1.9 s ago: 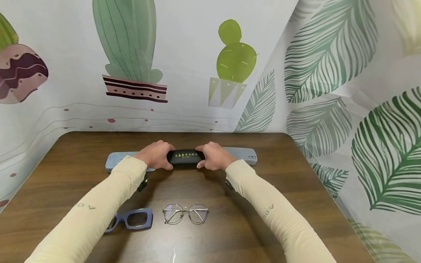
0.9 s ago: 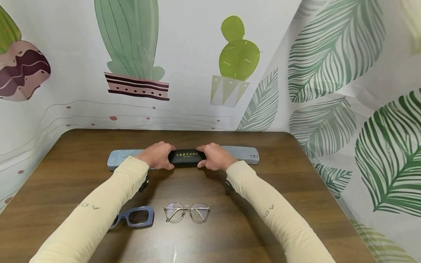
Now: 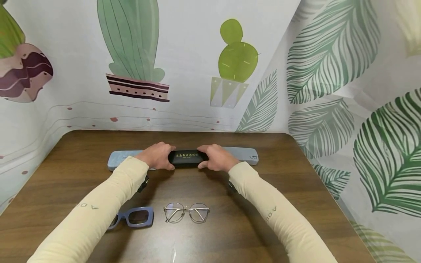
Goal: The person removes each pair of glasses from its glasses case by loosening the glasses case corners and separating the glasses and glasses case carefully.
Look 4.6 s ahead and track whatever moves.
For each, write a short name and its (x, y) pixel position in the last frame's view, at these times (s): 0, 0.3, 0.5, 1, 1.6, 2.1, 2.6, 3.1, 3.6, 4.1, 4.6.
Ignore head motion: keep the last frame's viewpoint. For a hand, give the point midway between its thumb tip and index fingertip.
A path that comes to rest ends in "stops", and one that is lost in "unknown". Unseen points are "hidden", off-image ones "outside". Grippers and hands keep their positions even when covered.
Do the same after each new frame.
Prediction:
gray glasses case: (241, 154) (241, 154) (241, 154) (241, 154) (241, 154) (251, 152) (252, 153) (253, 152) (257, 151) (264, 155) (269, 167)
left hand: (176, 159) (180, 156) (185, 155) (201, 154) (220, 158) (228, 157) (229, 156) (230, 155) (231, 152) (232, 152) (234, 157)
right hand: (199, 158) (201, 156) (205, 155) (222, 152) (242, 153) (249, 155) (250, 155) (251, 155) (253, 152) (255, 152) (257, 156)

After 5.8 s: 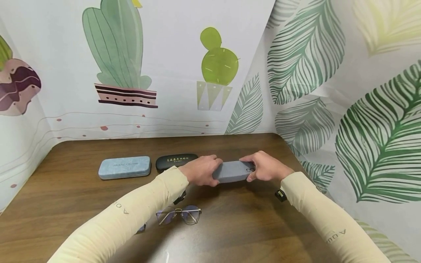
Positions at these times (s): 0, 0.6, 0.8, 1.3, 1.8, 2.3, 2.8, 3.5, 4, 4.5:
gray glasses case: (234, 171) (235, 178) (235, 179) stops
left hand: (222, 173) (222, 181) (222, 183) (222, 185) stops
right hand: (245, 172) (247, 178) (247, 179) (247, 182) (247, 183) (246, 183) (247, 182) (246, 178) (246, 175) (241, 173)

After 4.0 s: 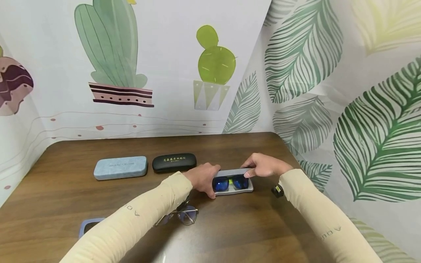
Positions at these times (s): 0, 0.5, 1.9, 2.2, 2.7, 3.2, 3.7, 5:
blue-lens sunglasses with black and green frame: (231, 183) (231, 183) (226, 184) (227, 184) (232, 185) (234, 185) (234, 191) (231, 209)
right hand: (244, 175) (239, 173) (231, 185) (234, 185) (237, 184) (239, 185) (240, 191) (237, 208)

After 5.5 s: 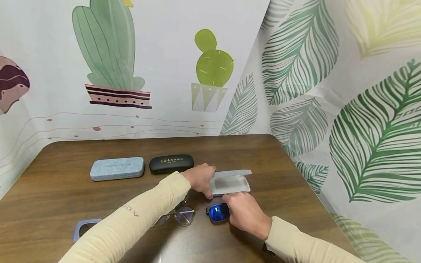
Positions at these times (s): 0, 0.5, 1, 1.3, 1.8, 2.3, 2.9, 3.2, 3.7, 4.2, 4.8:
right hand: (234, 209) (232, 210) (233, 209) (233, 209) (232, 212) (236, 198) (251, 171) (245, 169) (242, 173) (241, 175) (242, 177)

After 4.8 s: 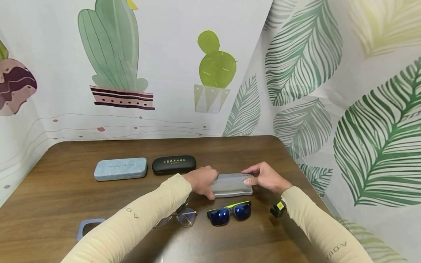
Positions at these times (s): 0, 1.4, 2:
gray glasses case: (232, 185) (233, 184) (234, 167)
left hand: (215, 192) (218, 189) (220, 170)
right hand: (244, 179) (244, 184) (246, 168)

